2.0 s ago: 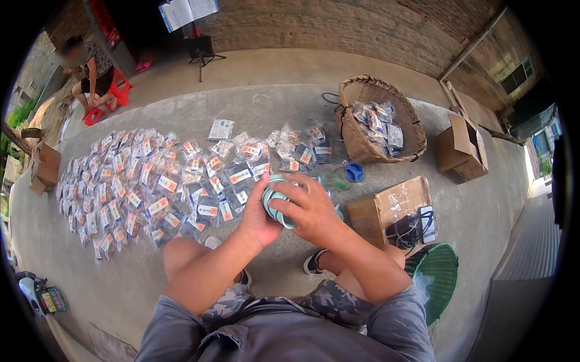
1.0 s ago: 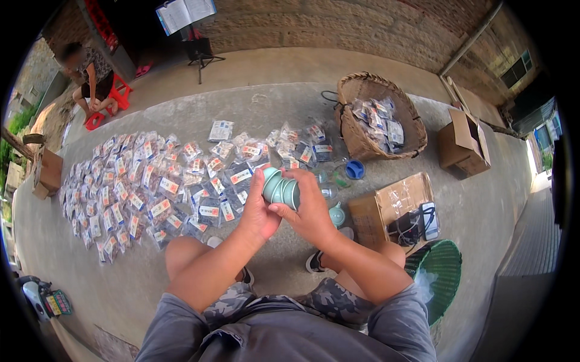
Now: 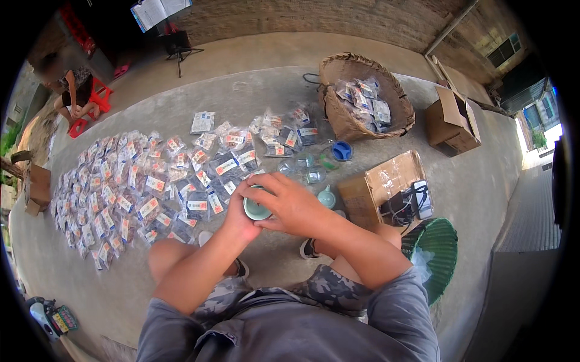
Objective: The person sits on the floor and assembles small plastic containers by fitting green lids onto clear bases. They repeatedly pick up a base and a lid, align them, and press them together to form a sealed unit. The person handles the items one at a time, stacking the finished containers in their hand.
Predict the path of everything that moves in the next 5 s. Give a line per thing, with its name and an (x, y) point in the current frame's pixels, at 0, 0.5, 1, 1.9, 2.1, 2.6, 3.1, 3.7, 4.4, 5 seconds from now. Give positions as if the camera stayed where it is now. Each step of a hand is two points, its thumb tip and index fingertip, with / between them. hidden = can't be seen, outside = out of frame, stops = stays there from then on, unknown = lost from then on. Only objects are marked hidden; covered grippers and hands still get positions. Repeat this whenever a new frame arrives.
stack of pale green cups: (257, 205) (264, 172) (265, 171) (270, 170) (275, 169) (280, 170) (277, 181) (285, 177) (280, 183) (287, 184)
left hand: (248, 178)/(264, 176) (244, 157)/(252, 151) (257, 161)/(250, 150) (262, 160)/(264, 151) (268, 166)/(263, 157) (268, 162)/(273, 157) (258, 157)/(274, 167) (271, 165)/(280, 169) (266, 161)/(275, 168) (272, 168)/(283, 172)
right hand: (262, 222)/(248, 191) (259, 192)/(277, 159) (259, 189)/(277, 155) (265, 188)/(276, 150) (274, 184)/(280, 149) (274, 185)/(282, 155) (275, 196)/(276, 159) (285, 192)/(287, 158) (281, 198)/(278, 163) (292, 196)/(282, 163)

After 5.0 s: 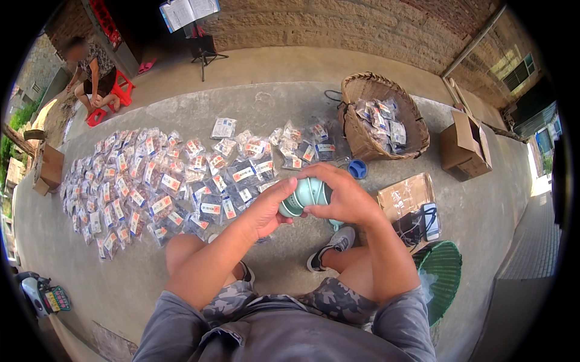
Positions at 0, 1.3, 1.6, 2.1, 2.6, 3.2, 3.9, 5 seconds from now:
left hand: (292, 179)/(301, 185) (298, 193)/(306, 187) (301, 197)/(309, 192) (307, 207)/(303, 184) (301, 199)/(305, 185) (290, 184)/(305, 197) (294, 193)/(297, 183) (282, 175)/(290, 180)
right hand: (309, 208)/(303, 175) (309, 216)/(304, 183) (306, 220)/(300, 187) (313, 211)/(310, 178) (304, 220)/(307, 184) (293, 220)/(298, 178) (301, 212)/(300, 181) (302, 210)/(299, 176)

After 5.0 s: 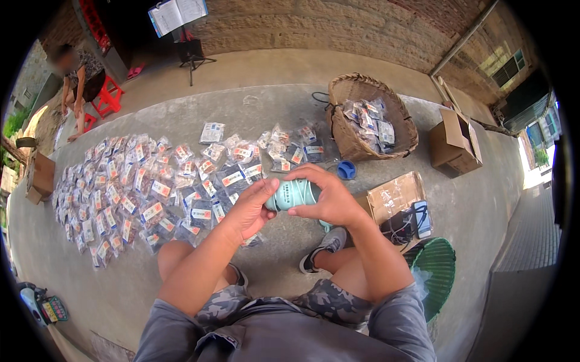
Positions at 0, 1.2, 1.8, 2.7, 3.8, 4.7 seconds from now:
stack of pale green cups: (292, 195) (264, 193) (265, 192) (274, 183) (263, 189) (261, 184)
left hand: (271, 178)/(279, 184) (248, 170)/(273, 177) (249, 171)/(273, 174) (257, 174)/(269, 169) (236, 166)/(252, 163) (248, 167)/(259, 165)
right hand: (292, 213)/(288, 180) (268, 215)/(258, 194) (266, 214)/(262, 187) (268, 196)/(283, 174) (255, 210)/(274, 178) (261, 203)/(269, 173)

